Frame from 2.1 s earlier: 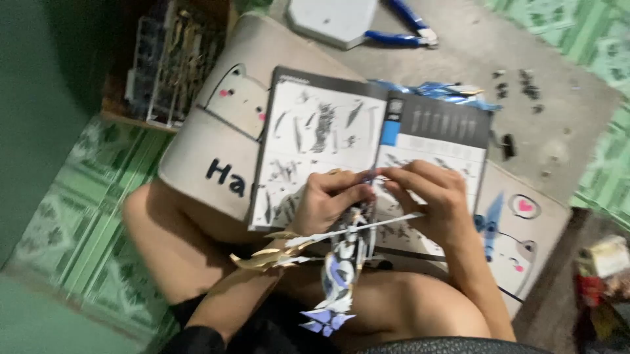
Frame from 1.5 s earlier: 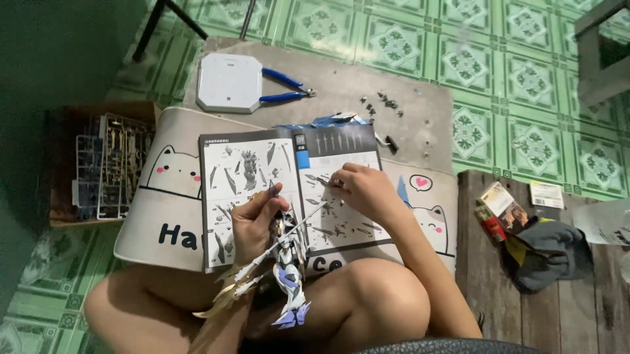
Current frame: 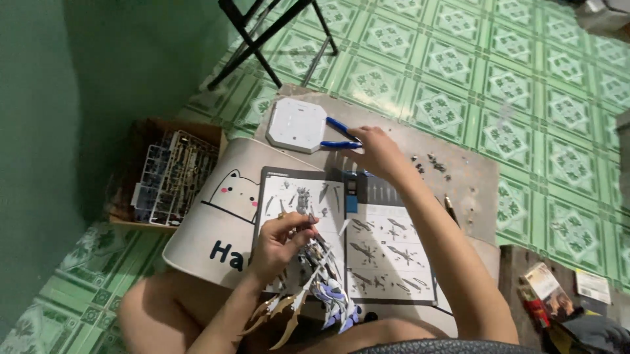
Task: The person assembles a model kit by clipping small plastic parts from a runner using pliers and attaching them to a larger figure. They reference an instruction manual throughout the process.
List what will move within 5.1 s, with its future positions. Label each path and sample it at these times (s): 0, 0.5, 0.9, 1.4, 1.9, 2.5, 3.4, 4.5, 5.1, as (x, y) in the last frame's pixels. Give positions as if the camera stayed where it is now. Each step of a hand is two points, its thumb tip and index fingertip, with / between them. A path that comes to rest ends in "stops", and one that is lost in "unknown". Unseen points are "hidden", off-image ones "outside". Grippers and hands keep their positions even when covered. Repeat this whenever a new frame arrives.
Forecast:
white and purple robot model figure: (317, 270) (311, 277) (317, 288) (320, 284) (326, 294) (336, 287) (340, 278) (328, 276) (328, 278)
blue-handled cutting pliers: (345, 139) (372, 132) (384, 229) (384, 229) (385, 234) (389, 228) (388, 228) (364, 225) (370, 227)
left hand: (315, 236)/(317, 226) (315, 238)/(313, 235) (318, 246)/(320, 237) (318, 235)/(322, 235) (326, 231)/(337, 237) (345, 225)/(353, 229) (348, 234)/(355, 236) (342, 219)/(350, 233) (342, 220)/(350, 234)
right hand: (346, 154)/(347, 133) (364, 144)/(372, 112) (390, 245)/(374, 227) (376, 247)/(398, 210) (386, 237)/(377, 208) (379, 241)/(382, 227) (387, 236)/(390, 202) (371, 231)/(366, 210) (372, 230)/(373, 208)

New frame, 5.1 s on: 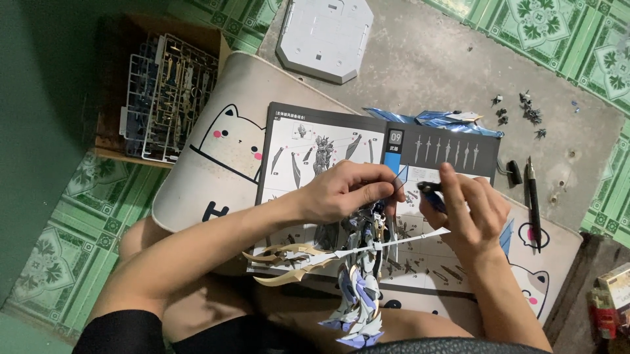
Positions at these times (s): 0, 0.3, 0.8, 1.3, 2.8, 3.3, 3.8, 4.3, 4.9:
white and purple robot model figure: (363, 264) (364, 264) (366, 262) (368, 264) (374, 258) (387, 256) stops
blue-handled cutting pliers: (433, 196) (425, 200) (421, 201) (426, 196) (432, 201) (428, 201) (427, 201) (427, 202) (439, 200)
left hand: (394, 186)/(401, 204) (393, 185)/(401, 203) (391, 187)/(400, 182) (392, 187)/(398, 184) (390, 203)/(398, 196) (393, 206)/(400, 196) (393, 208)/(401, 198) (391, 205)/(406, 194) (390, 201)/(406, 196)
right hand: (430, 187)/(440, 162) (430, 194)/(428, 164) (427, 197)/(420, 167) (424, 190)/(432, 161) (426, 193)/(440, 172) (420, 195)/(434, 172) (420, 195)/(434, 173) (416, 197)/(432, 172) (423, 197)/(443, 173)

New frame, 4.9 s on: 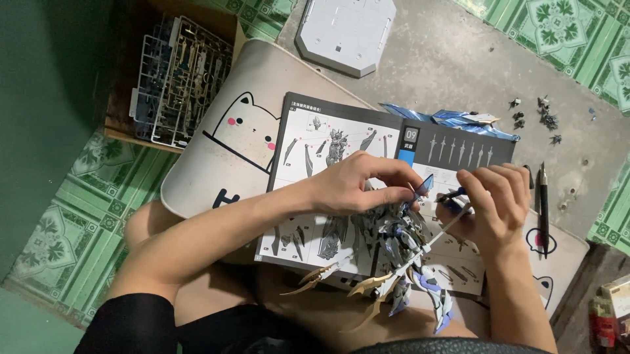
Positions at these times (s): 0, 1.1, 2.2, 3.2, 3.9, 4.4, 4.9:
white and purple robot model figure: (404, 252) (406, 246) (404, 249) (402, 247) (394, 246) (389, 249) (387, 249)
blue-handled cutting pliers: (454, 201) (440, 201) (435, 203) (434, 198) (433, 196) (429, 198) (431, 202)
left hand: (408, 198)/(424, 194) (406, 195)/(421, 189) (404, 193)/(416, 192) stops
right hand: (437, 196)/(461, 173) (428, 199)/(448, 175) (425, 198)/(441, 177) (428, 190)/(434, 171) (415, 196)/(431, 168) (426, 202)/(430, 173) (437, 197)/(428, 172)

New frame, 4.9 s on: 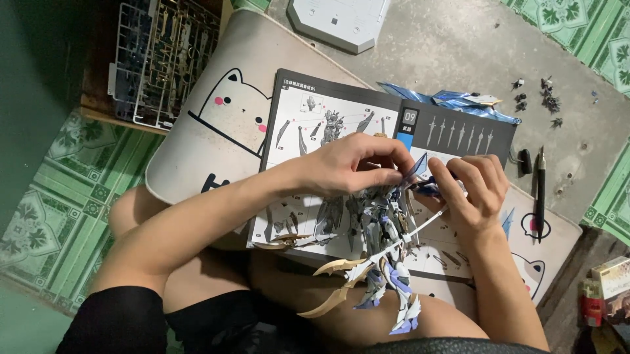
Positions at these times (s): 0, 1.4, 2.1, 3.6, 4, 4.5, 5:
white and purple robot model figure: (384, 238) (394, 235) (395, 239) (392, 235) (399, 239) (406, 233) (398, 232)
blue-handled cutting pliers: (429, 188) (480, 206) (457, 212) (436, 209) (497, 211) (496, 185) (443, 184)
left hand: (399, 176)/(413, 178) (398, 189)/(417, 185) (399, 195)/(420, 186) (397, 185)/(422, 179) (405, 198)/(431, 176) (402, 191)/(429, 177) (401, 188)/(417, 175)
right hand: (436, 183)/(426, 156) (470, 201)/(481, 171) (447, 208)/(462, 178) (451, 213)/(445, 183) (490, 216)/(517, 178) (481, 186)/(505, 152) (436, 189)/(441, 156)

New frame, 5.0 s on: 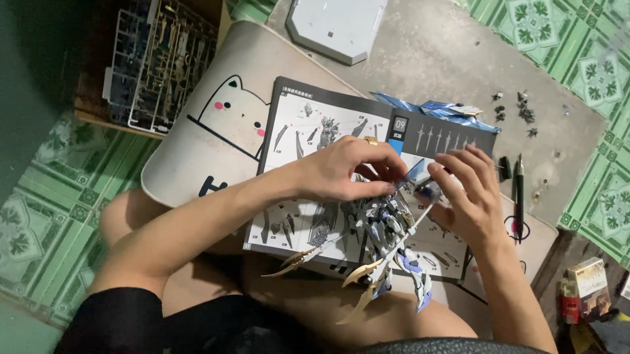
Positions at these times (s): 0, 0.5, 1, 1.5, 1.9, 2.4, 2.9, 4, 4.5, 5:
white and purple robot model figure: (390, 232) (385, 236) (385, 236) (388, 235) (391, 229) (384, 227) (392, 223) (508, 200) (459, 192) (464, 190)
blue-handled cutting pliers: (429, 189) (421, 188) (418, 188) (418, 185) (436, 178) (502, 192) (511, 236) (553, 256) (563, 256) (549, 251)
left hand: (392, 191)/(406, 179) (392, 189)/(405, 178) (392, 189)/(406, 179) (392, 188)/(404, 178) (394, 187)/(409, 165) (382, 188)/(409, 195) (389, 199)/(402, 152) (538, 181)/(577, 139) (512, 167)/(509, 122) (405, 76)/(408, 71)
right hand: (423, 194)/(427, 162) (419, 184)/(419, 166) (423, 183)/(417, 164) (427, 187)/(419, 164) (438, 179)/(448, 149) (488, 198)/(523, 166) (488, 242)/(524, 213) (540, 250)/(566, 225) (558, 251)/(580, 226) (539, 250)/(564, 225)

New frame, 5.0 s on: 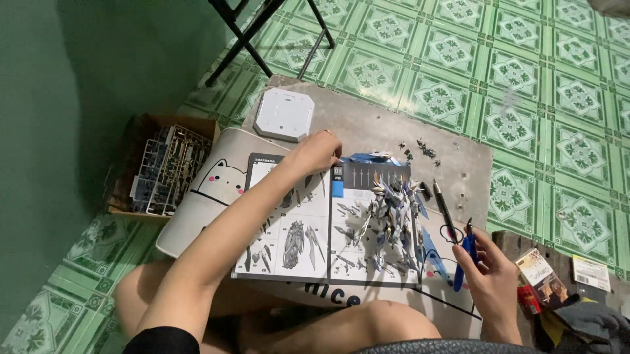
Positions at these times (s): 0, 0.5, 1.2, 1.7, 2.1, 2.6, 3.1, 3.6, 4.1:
blue-handled cutting pliers: (466, 252) (465, 252) (451, 263) (454, 265) (489, 259) (460, 255) (349, 322) (331, 315) (346, 317)
small translucent blue blade part: hidden hidden hidden (366, 134) (293, 216) (281, 265) (296, 287) (289, 289) (290, 287)
left hand: (332, 158)/(334, 156) (330, 155)/(332, 149) (368, 151)/(363, 146) (369, 139)/(368, 135) (287, 210)/(291, 199) (273, 278)/(261, 272) (287, 298)/(282, 293) (283, 313)/(277, 296) (285, 304)/(276, 296)
right hand: (456, 252)/(468, 230) (454, 251)/(464, 228) (443, 261)/(443, 247) (445, 264)/(446, 252) (491, 267)/(482, 249) (460, 270)/(467, 234) (341, 318)/(359, 285) (330, 305)/(338, 277) (346, 307)/(350, 282)

